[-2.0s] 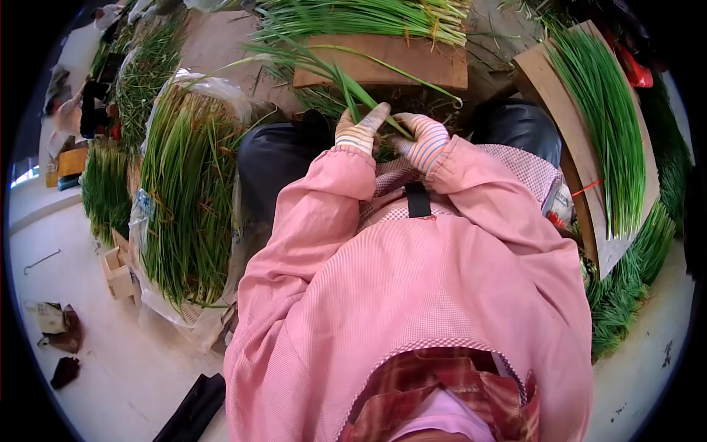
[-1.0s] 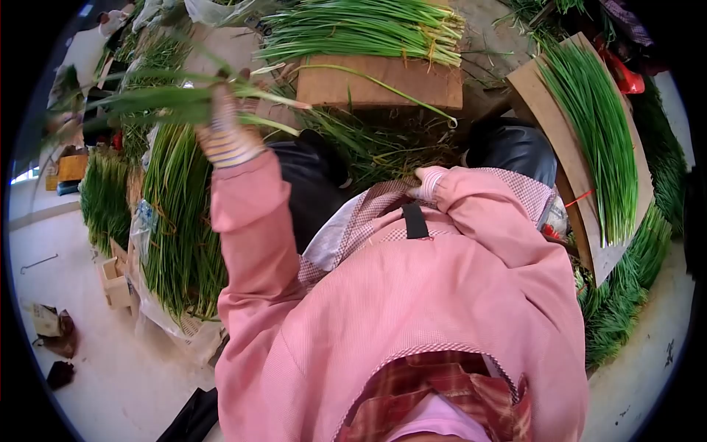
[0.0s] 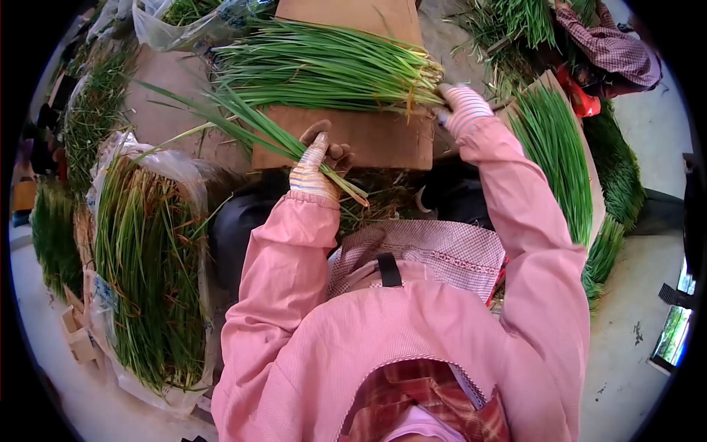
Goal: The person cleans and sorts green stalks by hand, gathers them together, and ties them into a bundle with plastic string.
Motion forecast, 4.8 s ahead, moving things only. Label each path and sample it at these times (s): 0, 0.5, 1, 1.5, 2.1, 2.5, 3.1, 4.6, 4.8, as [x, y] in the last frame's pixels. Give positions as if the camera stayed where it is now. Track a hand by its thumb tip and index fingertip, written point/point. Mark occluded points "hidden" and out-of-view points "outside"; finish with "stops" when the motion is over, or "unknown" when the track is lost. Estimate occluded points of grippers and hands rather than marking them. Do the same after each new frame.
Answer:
bunch of green stalks: [265, 130] [224, 147] [227, 144] [248, 172] [308, 140] [256, 159] [317, 152] [224, 159] [241, 139]
single green stalk: hidden hidden [351, 127] [360, 140] [360, 140] [360, 131] [344, 150] hidden hidden
left hand: [322, 137]/[321, 126] [292, 140]/[291, 127] [295, 148]/[294, 134] [308, 175]/[311, 167] [351, 183]/[353, 183] [301, 165]/[305, 169] [355, 173]/[346, 176] [280, 131]/[280, 115] [278, 129]/[289, 117]
right hand: [437, 109]/[439, 91] [451, 87]/[444, 86] [427, 139]/[423, 138] [454, 121]/[454, 123] [371, 243]/[364, 238] [414, 166]/[417, 148] [363, 213]/[363, 198] [409, 139]/[408, 131] [434, 84]/[441, 79]

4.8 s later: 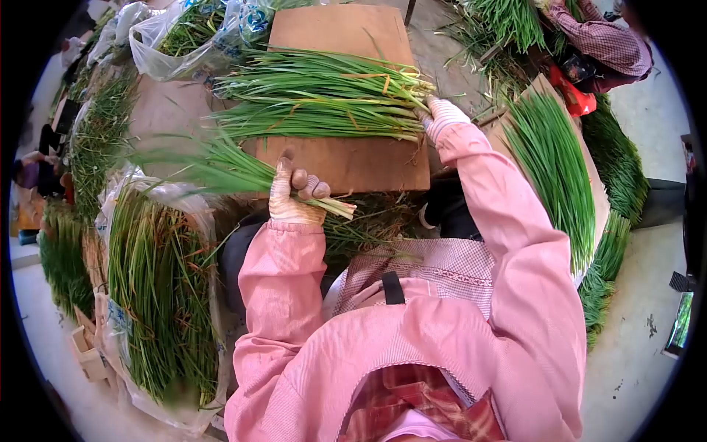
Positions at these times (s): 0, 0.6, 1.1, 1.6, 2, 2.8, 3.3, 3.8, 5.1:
bunch of green stalks: [243, 175] [238, 181] [272, 164] [285, 167] [210, 181] [209, 191] [204, 199] [206, 190] [232, 173]
green stalk with yellow leaf: hidden outside [362, 75] [324, 165] hidden hidden hidden hidden hidden
left hand: [277, 163]/[286, 150] [274, 169]/[280, 162] [333, 181]/[341, 170] [340, 187]/[338, 194] [273, 172]/[271, 176] [258, 179]/[254, 161] [240, 187]/[239, 169] [257, 180]/[254, 163] [289, 177]/[291, 162]
right hand: [426, 104]/[432, 98] [554, 23]/[558, 20] [419, 157]/[419, 148] [360, 203]/[360, 199] [373, 215]/[373, 204] [430, 102]/[423, 106] [416, 133]/[416, 113] [409, 134]/[413, 137] [414, 140]/[416, 131]

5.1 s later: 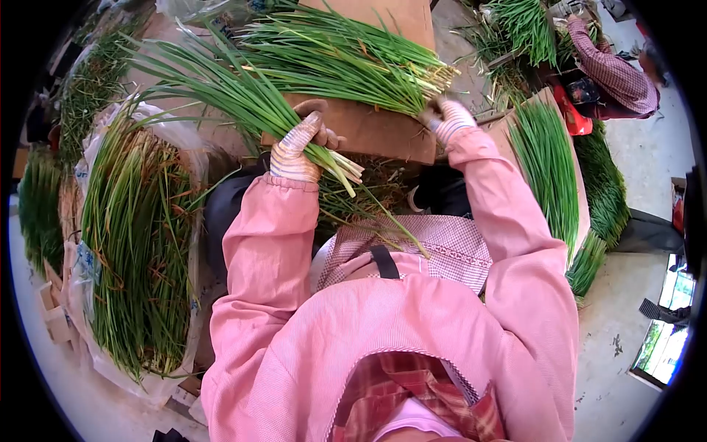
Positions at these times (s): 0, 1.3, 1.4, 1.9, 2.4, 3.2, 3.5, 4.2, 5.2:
bunch of green stalks: [254, 102] [275, 107] [302, 106] [335, 137] [277, 123] [291, 99] [180, 116] [313, 180] [147, 148]
left hand: [315, 116]/[319, 103] [325, 143]/[322, 137] [343, 153]/[342, 143] [363, 165]/[360, 167] [326, 143]/[312, 145] [330, 135]/[320, 143] [259, 104]/[256, 105] [362, 192]/[355, 194] [216, 135]/[229, 99]
right hand: [427, 116]/[430, 108] [377, 177]/[378, 174] [395, 167]/[377, 169] [374, 180]/[367, 181] [374, 212]/[382, 203] [375, 206]/[376, 196] [423, 149]/[427, 138] [404, 182]/[404, 172] [416, 186]/[422, 179]

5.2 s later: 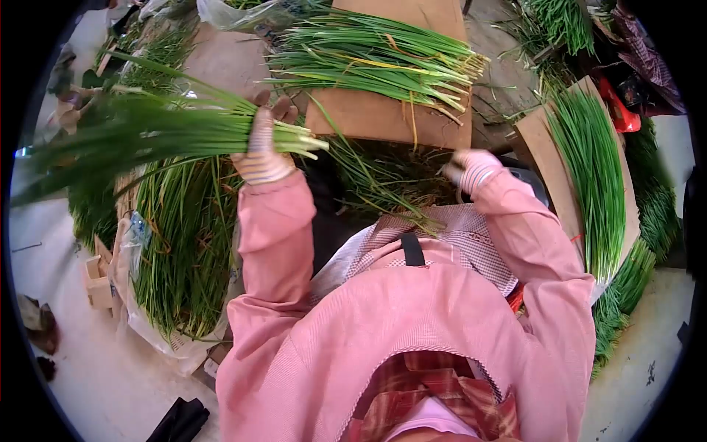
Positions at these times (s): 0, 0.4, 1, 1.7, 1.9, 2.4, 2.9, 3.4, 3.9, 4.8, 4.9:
bunch of green stalks: [193, 127] [340, 106] [324, 108] [329, 136] [352, 130] [352, 136] [342, 138] [340, 141] [342, 134] stops
leafy green stalk: hidden hidden [457, 40] [407, 93] [399, 124] [391, 134] [381, 125] [379, 129] hidden hidden hidden
left hand: [248, 117]/[260, 90] [387, 148]/[384, 144] [383, 148]/[382, 147] [380, 153]/[378, 148] [396, 154]/[392, 155] [391, 154]/[390, 162] [383, 153]/[385, 160] [381, 154]/[385, 159] [379, 151]/[376, 150] [370, 146]/[374, 147] [377, 150]/[374, 147]
right hand: [448, 172]/[456, 166] [449, 106]/[453, 95] [553, 10]/[548, 3] [428, 168]/[431, 157] [420, 194]/[419, 175] [405, 161]/[404, 159] [391, 166]/[393, 161] [396, 162]/[396, 160] [390, 164]/[394, 160] [397, 180]/[397, 167] [399, 185]/[398, 173]

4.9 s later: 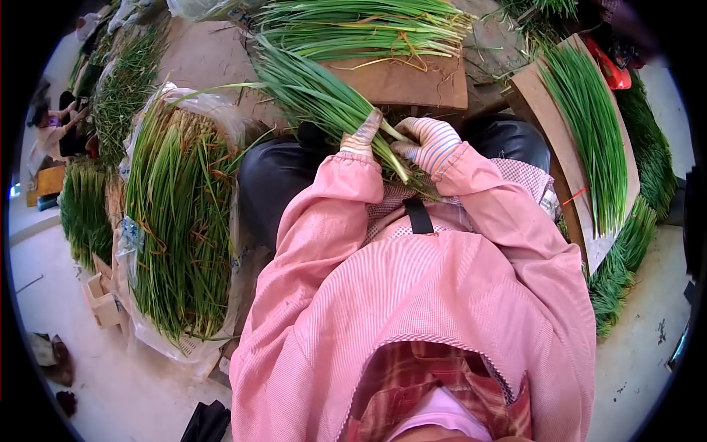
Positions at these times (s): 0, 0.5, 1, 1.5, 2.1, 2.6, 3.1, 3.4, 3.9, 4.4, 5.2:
bunch of green stalks: [331, 99] [344, 96] [216, 94] [261, 66] [275, 81] [289, 66] [328, 60] [317, 66] [343, 65] [322, 71] [334, 83]
few green stalks with yellowed leaves: hidden hidden hidden hidden [422, 7] outside hidden hidden hidden hidden hidden
left hand: [372, 113]/[367, 111] [375, 118]/[380, 114] [301, 85]/[285, 67] [323, 72]/[326, 82] [325, 83]/[324, 76] [346, 84]/[348, 81] [377, 99]/[376, 94] [374, 97]/[368, 93] [385, 100]/[382, 98] [371, 101]/[360, 95] [381, 109]/[376, 110]
right hand: [399, 146]/[397, 134] [401, 137]/[399, 135] [442, 187]/[439, 181] [441, 52]/[442, 42] [532, 9]/[535, 6] outside/[496, 5] [397, 135]/[396, 132] [391, 111]/[390, 114] [393, 118]/[394, 115] [394, 119]/[402, 116] [399, 138]/[394, 130]

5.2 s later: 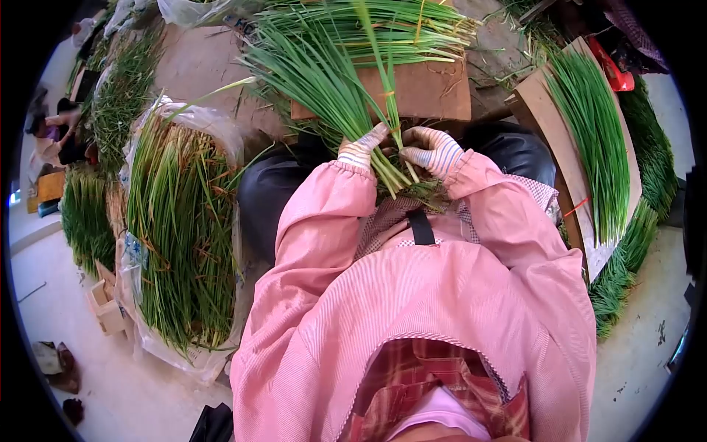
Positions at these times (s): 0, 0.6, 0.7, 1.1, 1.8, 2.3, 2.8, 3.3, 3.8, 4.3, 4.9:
bunch of green stalks: [334, 97] [315, 119] [290, 114] [341, 108] [338, 149] [318, 128] [314, 87] [272, 98] [254, 111] [261, 112] [343, 93]
small handful of green stalks: hidden hidden hidden hidden hidden hidden hidden [367, 56] [403, 55] outside [387, 104]
left hand: [383, 124]/[378, 124] [361, 124]/[365, 126] [344, 116]/[345, 118] [376, 134]/[376, 139] [378, 199]/[368, 177] [366, 200]/[358, 173] [343, 108]/[348, 118] [332, 117]/[326, 106] [317, 121]/[313, 112] [326, 120]/[328, 114] [375, 124]/[374, 131]
right hand: [402, 156]/[397, 146] [387, 143]/[390, 140] [399, 159]/[407, 149] [397, 160]/[396, 139] [414, 143]/[410, 117] [411, 125]/[410, 123] [446, 95]/[447, 87] [439, 67]/[439, 53] [484, 75]/[488, 69] [502, 11]/[493, 20] [410, 162]/[407, 152]

